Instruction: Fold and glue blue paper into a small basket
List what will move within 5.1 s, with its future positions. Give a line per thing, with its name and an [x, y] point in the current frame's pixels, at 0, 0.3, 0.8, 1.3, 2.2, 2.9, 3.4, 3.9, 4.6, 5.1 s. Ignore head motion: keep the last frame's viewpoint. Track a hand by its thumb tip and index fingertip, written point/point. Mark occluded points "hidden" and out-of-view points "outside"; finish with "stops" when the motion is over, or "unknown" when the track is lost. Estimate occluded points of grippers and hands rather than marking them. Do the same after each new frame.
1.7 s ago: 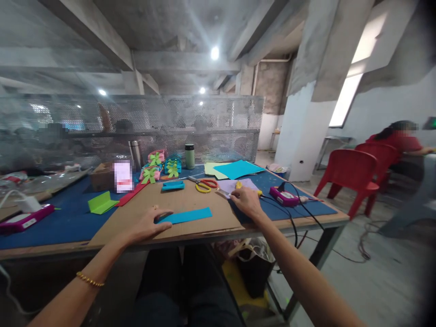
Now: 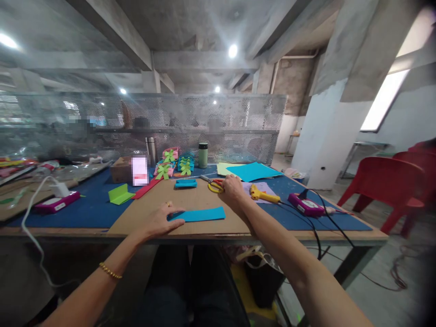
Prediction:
wide blue paper strip: [198, 215] [199, 215] [196, 205] [209, 188] [203, 206] [197, 210] stops
narrow blue paper strip: hidden hidden hidden [157, 201] [147, 201] stops
slim metal craft knife: [218, 185] hidden hidden hidden [231, 193] stops
left hand: [183, 220]/[185, 211] [182, 217]/[185, 210] [183, 213]/[182, 213] [154, 216]/[154, 208] [191, 209]/[192, 210] [183, 213]/[187, 206] [186, 212]/[185, 213] [188, 211]/[188, 214] [187, 207]/[183, 212] [185, 209]/[184, 210]
right hand: [224, 190]/[224, 189] [224, 183]/[223, 188] [214, 202]/[215, 205] [222, 194]/[218, 196] [215, 201]/[211, 200] [211, 208]/[209, 209] [206, 215]/[208, 210] [210, 211]/[211, 216] [211, 206]/[213, 211] [210, 208]/[212, 209]

